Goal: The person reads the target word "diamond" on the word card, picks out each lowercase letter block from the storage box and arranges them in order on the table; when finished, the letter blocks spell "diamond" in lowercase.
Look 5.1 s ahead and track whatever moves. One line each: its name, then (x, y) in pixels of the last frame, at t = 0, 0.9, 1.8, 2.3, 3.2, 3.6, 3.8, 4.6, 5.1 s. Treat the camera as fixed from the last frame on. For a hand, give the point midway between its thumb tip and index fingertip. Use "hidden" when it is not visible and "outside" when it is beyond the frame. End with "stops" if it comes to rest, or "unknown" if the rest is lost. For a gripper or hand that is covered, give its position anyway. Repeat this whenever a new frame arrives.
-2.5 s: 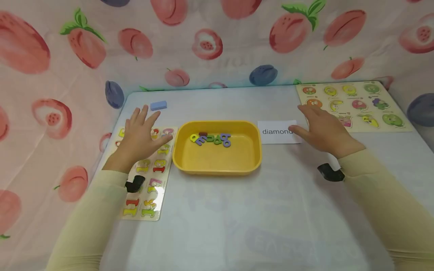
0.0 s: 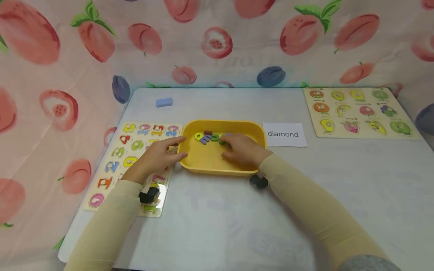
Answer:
green letter d block: (222, 141) (224, 149) (224, 149) (226, 146) (276, 136) (272, 145) (271, 146) stops
right hand: (221, 148) (223, 149) (224, 148) (227, 143) (277, 136) (274, 144) (273, 145) (270, 146) (270, 147)

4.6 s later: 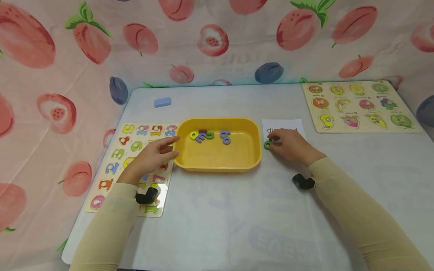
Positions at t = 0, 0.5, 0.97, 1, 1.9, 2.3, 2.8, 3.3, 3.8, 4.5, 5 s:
dark red letter i block: (203, 131) (203, 131) (203, 131) (203, 131) (203, 131) (203, 131) (203, 131) (203, 131) (201, 131) (201, 137) (205, 144)
right hand: (269, 143) (269, 144) (269, 144) (269, 144) (268, 134) (243, 132) (213, 139) (205, 142) (205, 140) (204, 143) (207, 146)

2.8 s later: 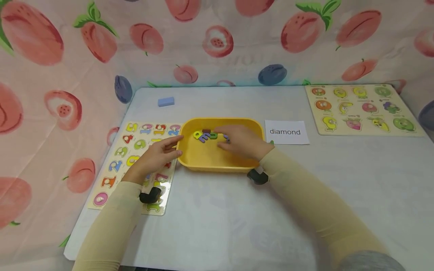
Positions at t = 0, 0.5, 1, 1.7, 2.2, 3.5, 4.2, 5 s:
dark red letter i block: (206, 131) (206, 131) (205, 131) (205, 136) (209, 143) stops
right hand: (217, 139) (208, 141) (208, 140) (208, 143) stops

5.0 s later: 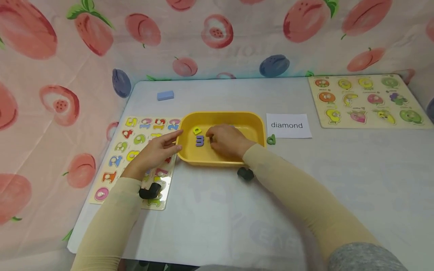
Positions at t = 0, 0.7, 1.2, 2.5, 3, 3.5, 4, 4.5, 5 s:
dark red letter i block: (212, 139) (228, 135) (257, 127) (278, 137) stops
right hand: (210, 140) (227, 137) (257, 128) (278, 138) (277, 139) (277, 139) (278, 139) (277, 131) (252, 131)

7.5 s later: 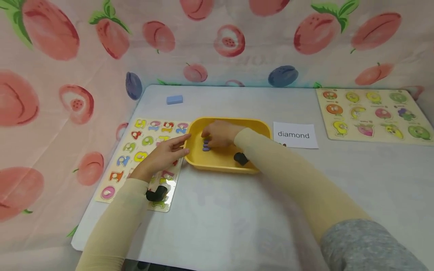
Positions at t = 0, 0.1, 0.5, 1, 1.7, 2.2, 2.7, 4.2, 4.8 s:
yellow letter a block: hidden hidden (219, 141) (218, 142) (215, 141) (213, 140) (223, 131) (291, 140) (293, 145)
right hand: (206, 142) (207, 142) (217, 145) (217, 143) (214, 146) (214, 142) (221, 134) (290, 140) (292, 144)

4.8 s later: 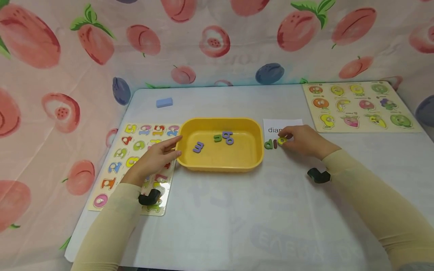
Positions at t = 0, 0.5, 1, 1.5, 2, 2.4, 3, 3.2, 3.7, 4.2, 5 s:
right hand: (281, 140) (281, 143) (280, 143) (280, 143) (280, 144) (281, 141) (267, 128) (252, 133) (218, 146) (203, 149) (203, 152)

